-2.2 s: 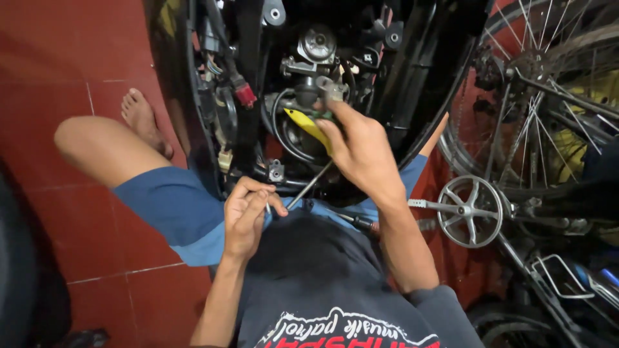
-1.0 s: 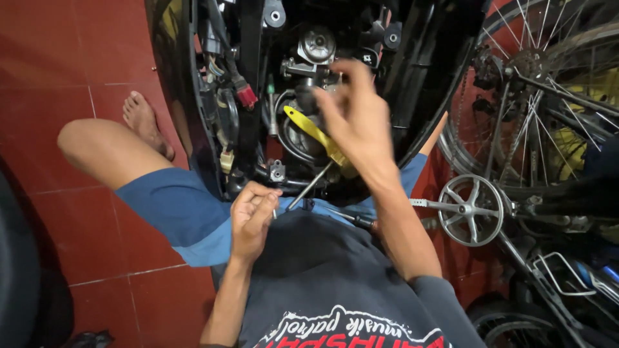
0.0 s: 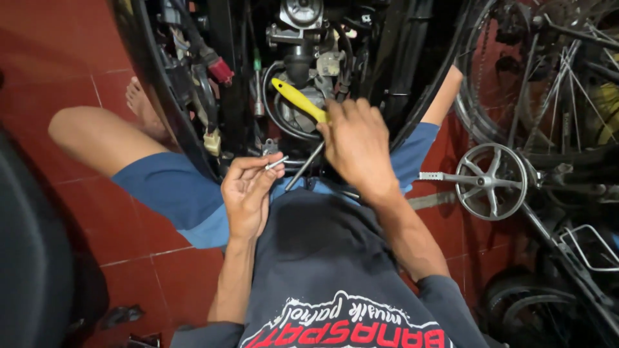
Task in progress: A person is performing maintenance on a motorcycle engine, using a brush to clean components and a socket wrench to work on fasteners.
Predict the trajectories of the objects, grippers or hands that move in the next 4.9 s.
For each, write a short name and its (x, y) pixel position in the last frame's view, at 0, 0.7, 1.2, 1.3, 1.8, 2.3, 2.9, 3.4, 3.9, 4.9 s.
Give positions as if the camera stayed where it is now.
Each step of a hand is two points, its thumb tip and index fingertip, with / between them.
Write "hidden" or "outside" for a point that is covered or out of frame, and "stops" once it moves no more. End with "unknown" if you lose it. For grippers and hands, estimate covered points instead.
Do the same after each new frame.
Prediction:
yellow-handled paint brush: (314, 110) (379, 167) (358, 192) (354, 193) (382, 170) (356, 185) (364, 184) (380, 186) (388, 169) (384, 154)
small silver bolt: (277, 162) (285, 169) (286, 171) (289, 172) (294, 159) (294, 159) (294, 159) (296, 150) (303, 162) (320, 140)
left hand: (273, 172)/(267, 162) (287, 180)/(279, 174) (294, 174)/(284, 171) (296, 174)/(287, 171) (286, 163)/(288, 159) (290, 163)/(289, 161) (281, 151)/(282, 147) (283, 150)/(286, 146) (295, 164)/(294, 160) (315, 147)/(322, 155)
right hand: (317, 126)/(326, 104) (343, 162)/(364, 157) (318, 180)/(326, 168) (318, 182)/(327, 170) (342, 162)/(353, 157) (322, 172)/(327, 163) (327, 169)/(335, 162) (339, 171)/(347, 163) (344, 152)/(351, 148) (345, 140)/(350, 133)

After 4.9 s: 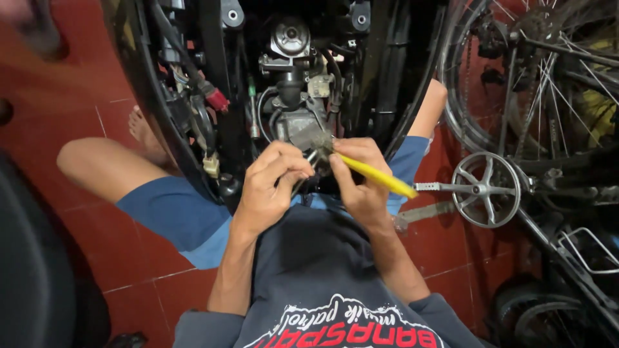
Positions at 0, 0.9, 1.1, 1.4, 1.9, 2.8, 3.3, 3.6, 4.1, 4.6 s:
yellow-handled paint brush: (366, 170) (350, 168) (347, 168) (378, 177) (372, 200) (384, 203) (347, 222) (342, 218) (346, 205) (381, 197)
small silver bolt: (309, 158) (307, 175) (307, 178) (300, 184) (301, 182) (295, 185) (292, 186) (279, 177) (283, 186) (294, 186)
left hand: (306, 165)/(312, 172) (304, 183)/(299, 167) (304, 186)/(305, 174) (295, 184)/(297, 185) (296, 185)/(298, 186) (305, 192)/(312, 195) (280, 190)/(281, 193) (267, 184)/(269, 180) (272, 187)/(276, 184) (298, 197)/(297, 201)
right hand: (334, 157)/(338, 150) (316, 170)/(313, 165) (317, 170)/(311, 169) (360, 162)/(332, 158) (355, 176)/(340, 172) (367, 181)/(346, 178) (322, 221)/(320, 212) (316, 222)/(316, 209) (323, 210)/(318, 196) (336, 196)/(351, 179)

